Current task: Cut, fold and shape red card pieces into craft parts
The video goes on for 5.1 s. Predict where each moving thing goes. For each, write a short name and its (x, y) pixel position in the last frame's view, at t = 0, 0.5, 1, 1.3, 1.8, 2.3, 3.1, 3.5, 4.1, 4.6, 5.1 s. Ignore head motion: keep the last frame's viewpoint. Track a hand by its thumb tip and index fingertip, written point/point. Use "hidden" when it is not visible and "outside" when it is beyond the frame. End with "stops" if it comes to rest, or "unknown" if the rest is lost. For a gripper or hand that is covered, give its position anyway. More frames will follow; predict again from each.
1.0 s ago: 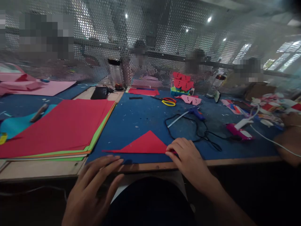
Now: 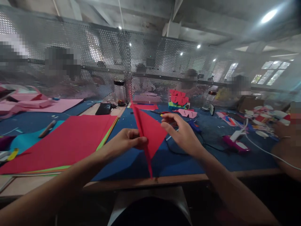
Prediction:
red card triangle with rolled edge: (151, 133) (153, 133) (152, 132) (151, 132) (151, 131) (150, 131) (148, 131) (148, 129) (146, 131) (144, 134) (141, 142)
left hand: (150, 140)/(148, 144) (147, 131)/(143, 134) (143, 129)/(141, 130) (141, 126)/(139, 129) (140, 127)/(138, 129) (139, 127)/(137, 129) (136, 127)/(136, 127) (132, 126)/(132, 125) (134, 124)/(134, 126) (133, 130)/(133, 130) (134, 135)/(133, 136)
right hand: (162, 124)/(162, 117) (154, 118)/(154, 121) (156, 117)/(159, 122) (157, 117)/(159, 122) (159, 117)/(159, 121) (160, 116)/(159, 121) (160, 116)/(156, 118) (162, 114)/(158, 116) (160, 115)/(157, 118) (164, 112)/(163, 112) (149, 129)/(149, 130)

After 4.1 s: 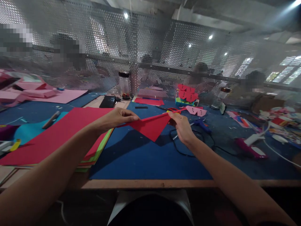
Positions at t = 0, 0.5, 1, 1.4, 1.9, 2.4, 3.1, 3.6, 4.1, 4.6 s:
red card triangle with rolled edge: (152, 127) (149, 130) (147, 139) (145, 143) (146, 134) (146, 133) (146, 133) (146, 133) (148, 125) (148, 123)
blue hot glue gun: (201, 124) (201, 124) (201, 124) (201, 124) (201, 124) (201, 122) (202, 113) (160, 121) (158, 119) (158, 124)
left hand: (139, 119)/(140, 122) (139, 125)/(138, 126) (139, 131)/(138, 132) (137, 135)/(137, 135) (136, 129)/(136, 130) (137, 129)/(133, 128) (131, 133)/(132, 132) (132, 130)/(134, 131) (137, 125)/(138, 125) (137, 126)/(138, 125)
right hand: (169, 112)/(165, 114) (173, 108)/(171, 108) (156, 126)/(155, 127) (155, 129)/(156, 132) (165, 119)/(164, 117) (198, 125)/(203, 120) (201, 117)/(205, 112) (158, 129)/(159, 130) (155, 124)/(156, 125) (155, 128)/(159, 130)

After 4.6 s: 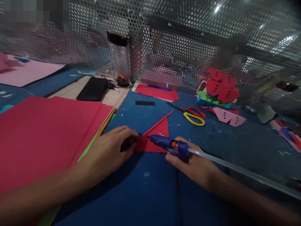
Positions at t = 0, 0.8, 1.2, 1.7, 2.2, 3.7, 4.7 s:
blue hot glue gun: (172, 146) (167, 148) (166, 147) (168, 145) (171, 143) (178, 133) (183, 131)
right hand: (166, 154)/(173, 154) (162, 157)/(167, 157) (162, 155)/(164, 155) (164, 153)/(166, 153) (166, 150)/(167, 149) (173, 141)/(174, 140) (176, 139)/(175, 133)

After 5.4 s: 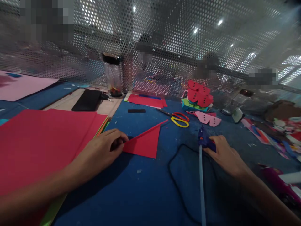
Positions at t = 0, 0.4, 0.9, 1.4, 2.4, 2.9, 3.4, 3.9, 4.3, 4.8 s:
red card triangle with rolled edge: (146, 143) (148, 153) (145, 159) stops
left hand: (124, 142)/(126, 141) (125, 142)/(128, 143) (125, 144)/(129, 145) (125, 146)/(129, 148) (125, 151)/(134, 149) (123, 151)/(137, 148) (123, 150)/(137, 148) (122, 149)/(139, 146) (121, 149)/(139, 147) (128, 144)/(133, 147)
right hand: (203, 144)/(206, 142) (204, 141)/(203, 135) (159, 145)/(156, 146) (160, 144)/(157, 146) (158, 147)/(152, 149) (153, 148)/(144, 147) (156, 145)/(150, 148) (150, 144)/(152, 143) (157, 142)/(152, 142) (159, 143)/(152, 141)

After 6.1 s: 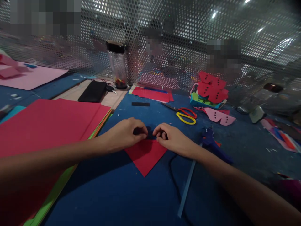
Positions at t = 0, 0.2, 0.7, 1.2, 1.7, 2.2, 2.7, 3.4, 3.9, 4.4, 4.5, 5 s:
scissors with red and yellow handles: (181, 113) (181, 113) (181, 113) (181, 113) (181, 113) (181, 113) (181, 113) (181, 113) (180, 112) (181, 114) (181, 114) (170, 109)
left hand: (144, 135)/(146, 136) (148, 135)/(150, 137) (146, 137)/(149, 136) (139, 138)/(145, 137) (134, 139)/(142, 137) (133, 141)/(143, 140) (131, 139)/(144, 142) (132, 140)/(144, 143) (131, 138)/(144, 142) (131, 138)/(131, 140) (130, 138)/(130, 140) (127, 139)/(130, 141)
right hand: (159, 138)/(154, 136) (160, 138)/(155, 136) (159, 138)/(154, 136) (160, 138)/(154, 136) (160, 138)/(154, 136) (150, 138)/(153, 135) (150, 138)/(153, 135) (156, 138)/(153, 135) (188, 115)/(186, 112) (185, 120)/(187, 116) (185, 120)/(187, 115) (157, 114)/(160, 125)

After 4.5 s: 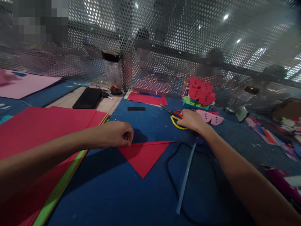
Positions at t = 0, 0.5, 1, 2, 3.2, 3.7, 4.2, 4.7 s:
red card triangle with rolled edge: (143, 156) (145, 153) (144, 153) (145, 151) (147, 150) (147, 149) (144, 152) (142, 154)
scissors with red and yellow handles: (175, 116) (164, 112) (154, 121) (159, 118) (166, 114) (164, 115) (155, 122) (150, 123)
left hand: (127, 142)/(128, 144) (125, 143)/(128, 145) (126, 144)/(131, 147) (130, 145)/(132, 150) (130, 146)/(132, 150) (131, 146)/(132, 150) (130, 146)/(132, 150) (123, 151)/(128, 154)
right hand: (180, 122)/(181, 117) (152, 117)/(156, 127) (139, 134)/(145, 135) (147, 125)/(152, 127) (155, 119)/(160, 125) (153, 121)/(157, 127) (141, 130)/(147, 134) (136, 133)/(142, 135)

